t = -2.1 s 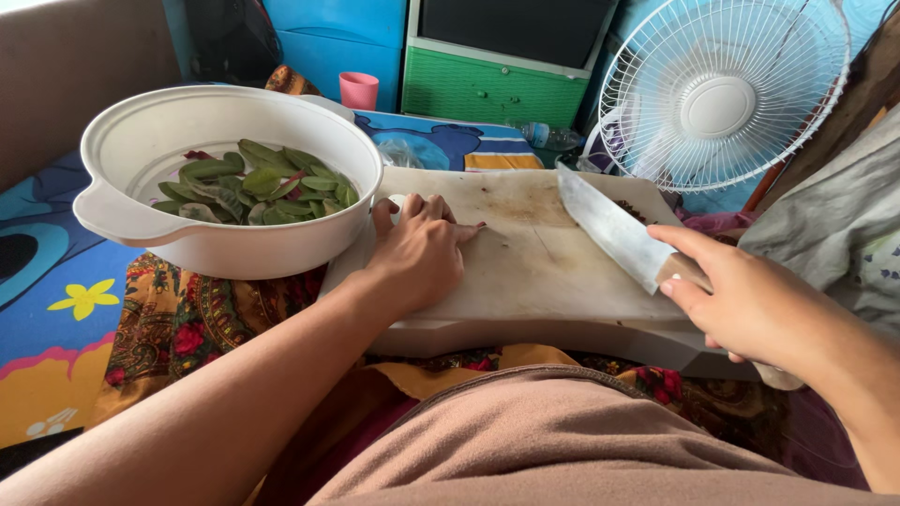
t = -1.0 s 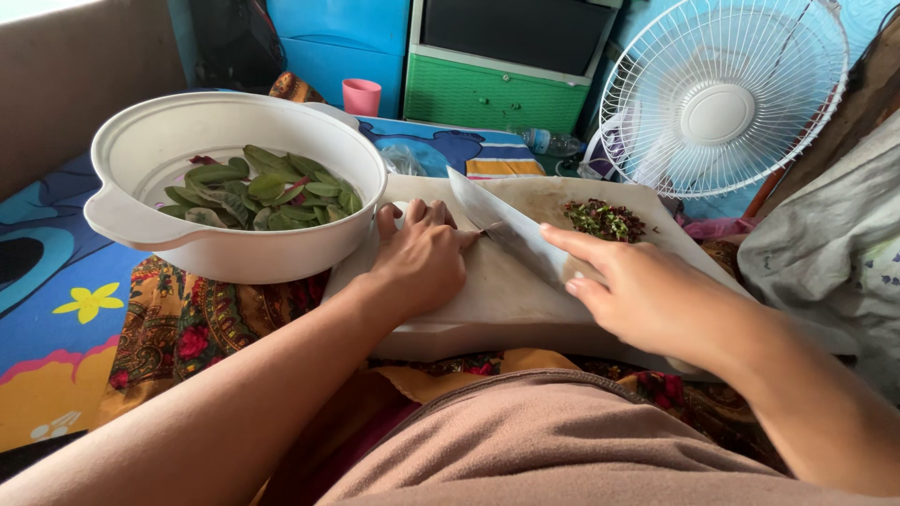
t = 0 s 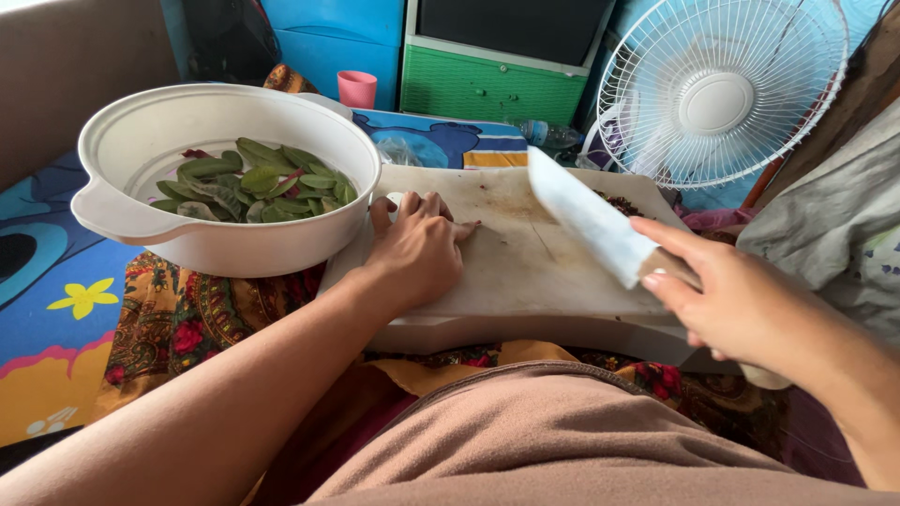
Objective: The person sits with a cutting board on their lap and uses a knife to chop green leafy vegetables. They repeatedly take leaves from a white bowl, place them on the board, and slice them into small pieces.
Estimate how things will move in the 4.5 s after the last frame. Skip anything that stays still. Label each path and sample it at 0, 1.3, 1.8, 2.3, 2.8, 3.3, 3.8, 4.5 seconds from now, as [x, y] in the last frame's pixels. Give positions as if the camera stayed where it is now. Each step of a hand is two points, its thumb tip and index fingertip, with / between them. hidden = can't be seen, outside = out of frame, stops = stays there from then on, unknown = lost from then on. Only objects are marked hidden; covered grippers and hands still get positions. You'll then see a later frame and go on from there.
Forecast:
large kitchen knife with wooden handle: [629, 252] [578, 272] [611, 256] [579, 257] [553, 257] [564, 266] [579, 259] [567, 257]
right hand: [642, 281]/[634, 228] [593, 304]/[570, 242] [630, 289]/[616, 229] [597, 289]/[577, 229] [568, 286]/[546, 231] [578, 295]/[557, 242] [598, 291]/[578, 233] [585, 285]/[569, 230]

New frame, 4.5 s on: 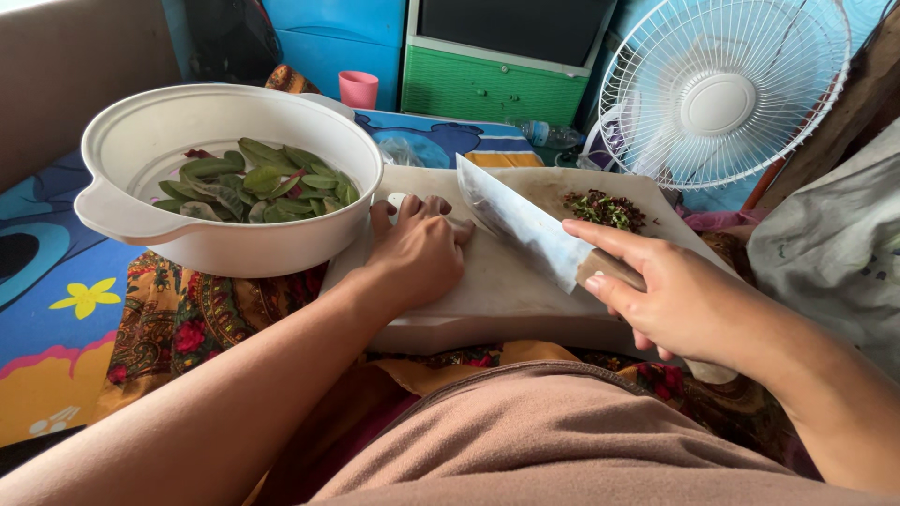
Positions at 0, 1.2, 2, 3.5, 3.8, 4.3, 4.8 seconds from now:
large kitchen knife with wooden handle: [568, 256] [563, 266] [561, 252] [558, 264] [582, 277] [607, 259] [567, 273]
left hand: [449, 249]/[470, 239] [450, 251]/[465, 241] [448, 250]/[467, 244] [459, 248]/[476, 239] [457, 250]/[471, 238] [449, 246]/[473, 218] [447, 235]/[456, 159]
right hand: [586, 284]/[570, 229] [575, 297]/[554, 240] [579, 278]/[557, 221] [572, 292]/[550, 238] [599, 301]/[575, 243] [625, 292]/[607, 233] [595, 306]/[574, 248]

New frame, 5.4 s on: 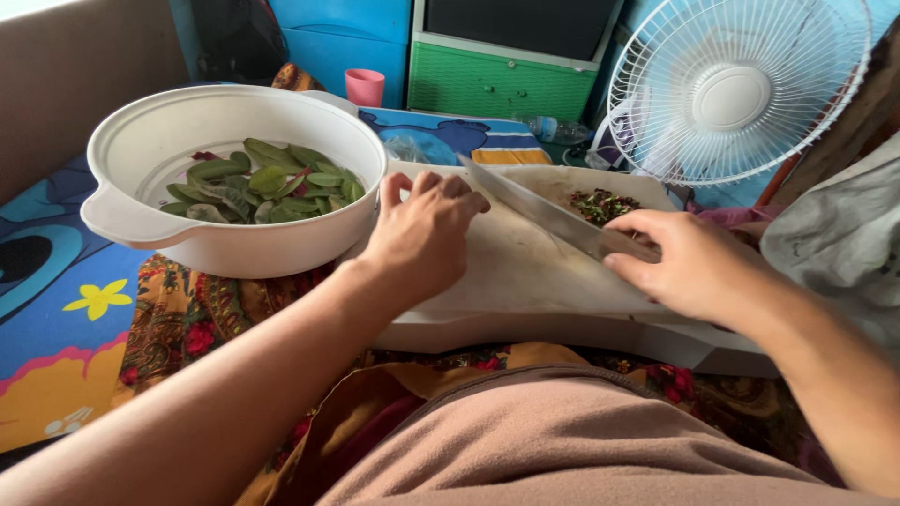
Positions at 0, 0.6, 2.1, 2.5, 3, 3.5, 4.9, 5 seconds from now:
large kitchen knife with wooden handle: [584, 236] [530, 245] [537, 253] stops
oval green leaf: hidden hidden [521, 171] [521, 199] [521, 186] [521, 204] [523, 221] [528, 216]
left hand: [446, 233]/[481, 206] [260, 144]/[245, 123] [509, 158]/[500, 132] [495, 196]/[511, 186] [503, 184]/[505, 180] [509, 183]/[513, 188] [508, 189]/[510, 198] [513, 196]/[515, 206]
right hand: [603, 267]/[605, 244] [567, 286]/[557, 236] [533, 169]/[534, 143] [535, 194]/[530, 169] [546, 186]/[537, 175] [530, 206]/[518, 199] stops

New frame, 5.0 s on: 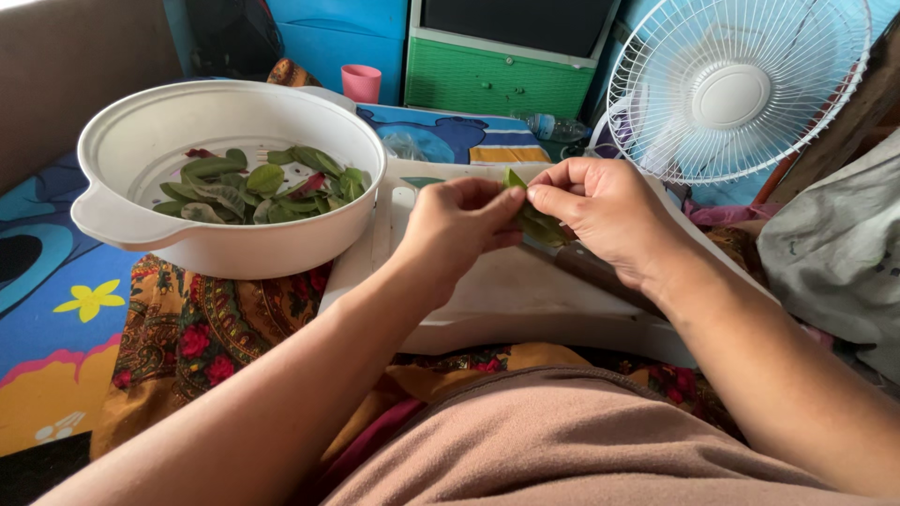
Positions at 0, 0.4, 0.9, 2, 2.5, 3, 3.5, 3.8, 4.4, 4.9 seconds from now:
oval green leaf: [532, 211] [512, 200] [508, 201] [503, 191] [523, 206] [511, 193] [515, 193] [526, 194] [512, 182] [513, 194]
left hand: [516, 190]/[518, 201] [509, 196]/[511, 207] [502, 190]/[510, 205] [502, 184]/[504, 197] [518, 194]/[515, 197] [503, 185]/[509, 197] [505, 186]/[513, 196] [514, 182]/[523, 194] [516, 182]/[525, 198] [494, 165]/[501, 181]
right hand: [533, 193]/[528, 196] [525, 203]/[527, 202] [519, 206]/[521, 202] [519, 214]/[517, 215] [529, 202]/[530, 201] [520, 213]/[519, 202] [529, 216]/[527, 202] [541, 200]/[538, 191] [525, 203]/[534, 205] [521, 220]/[508, 188]

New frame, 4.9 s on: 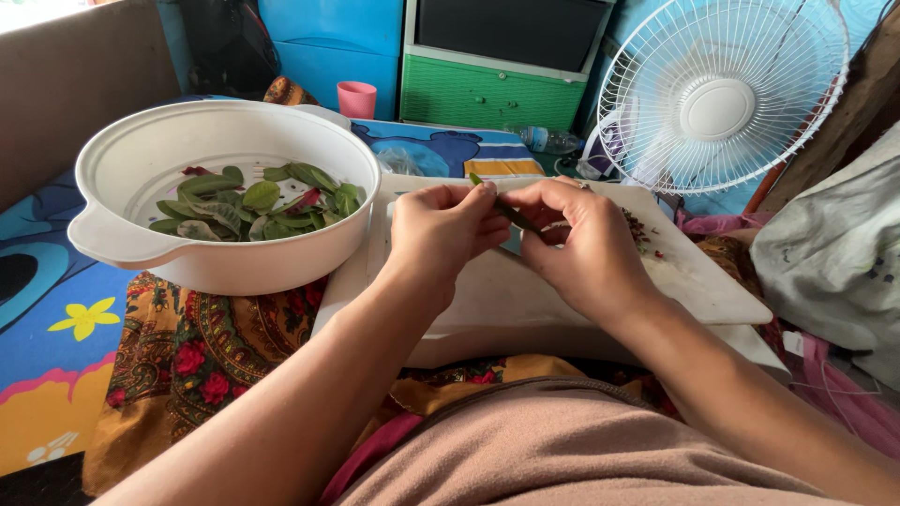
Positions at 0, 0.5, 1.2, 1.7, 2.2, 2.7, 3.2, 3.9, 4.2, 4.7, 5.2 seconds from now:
large kitchen knife with wooden handle: [515, 246] [515, 246] [515, 246] [515, 246] [515, 246] [515, 246] [557, 224] [568, 275] [562, 269] [586, 267] [578, 256]
oval green leaf: [506, 211] [504, 205] [499, 198] [497, 206] [513, 220] [499, 231] [493, 224] [486, 237] stops
left hand: [487, 182]/[494, 198] [501, 184]/[491, 195] [511, 209]/[505, 208] [497, 203]/[495, 208] [502, 225]/[501, 211] [482, 228]/[481, 221] [482, 228]/[474, 227] [462, 229]/[463, 228] [468, 238]/[475, 238] [458, 264]/[472, 253] [456, 257]/[482, 250]
right hand: [514, 237]/[501, 205] [506, 226]/[506, 212] [525, 218]/[516, 215] [523, 223]/[516, 207] [526, 228]/[523, 222] [539, 257]/[550, 217] [580, 236]/[582, 257] [580, 279]/[563, 226] [577, 283]/[562, 237] [587, 290]/[567, 241] [559, 273]/[541, 228]

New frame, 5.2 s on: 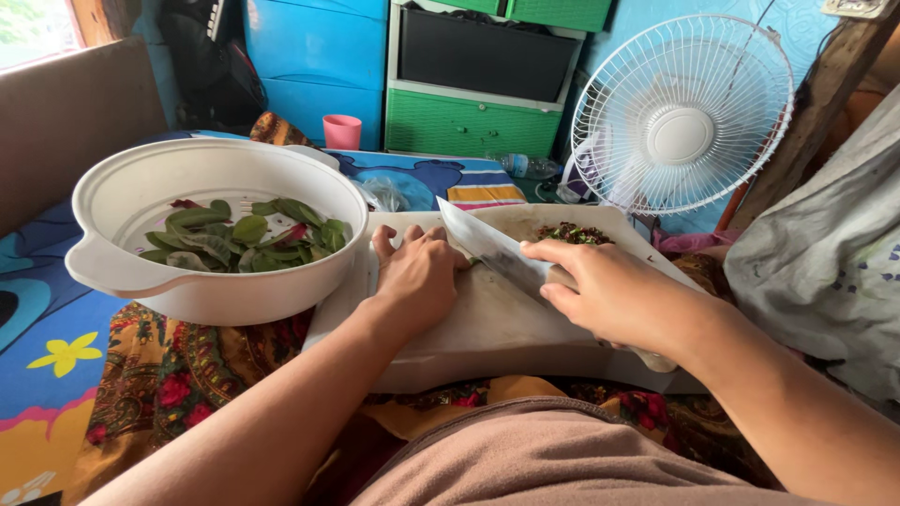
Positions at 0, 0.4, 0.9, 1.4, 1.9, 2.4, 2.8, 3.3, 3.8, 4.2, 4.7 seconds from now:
large kitchen knife with wooden handle: [533, 273] [572, 298] [565, 292] [565, 279] [556, 286] [550, 289] [549, 286] [544, 281] [541, 283] [572, 306] [591, 285]
right hand: [537, 290]/[519, 248] [589, 324]/[566, 272] [576, 316]/[556, 265] [575, 301]/[562, 256] [570, 307]/[561, 269] [562, 307]/[553, 269] [557, 310]/[555, 275] [547, 305]/[538, 260] [546, 308]/[540, 265] [576, 334]/[570, 280] [601, 315]/[597, 276]

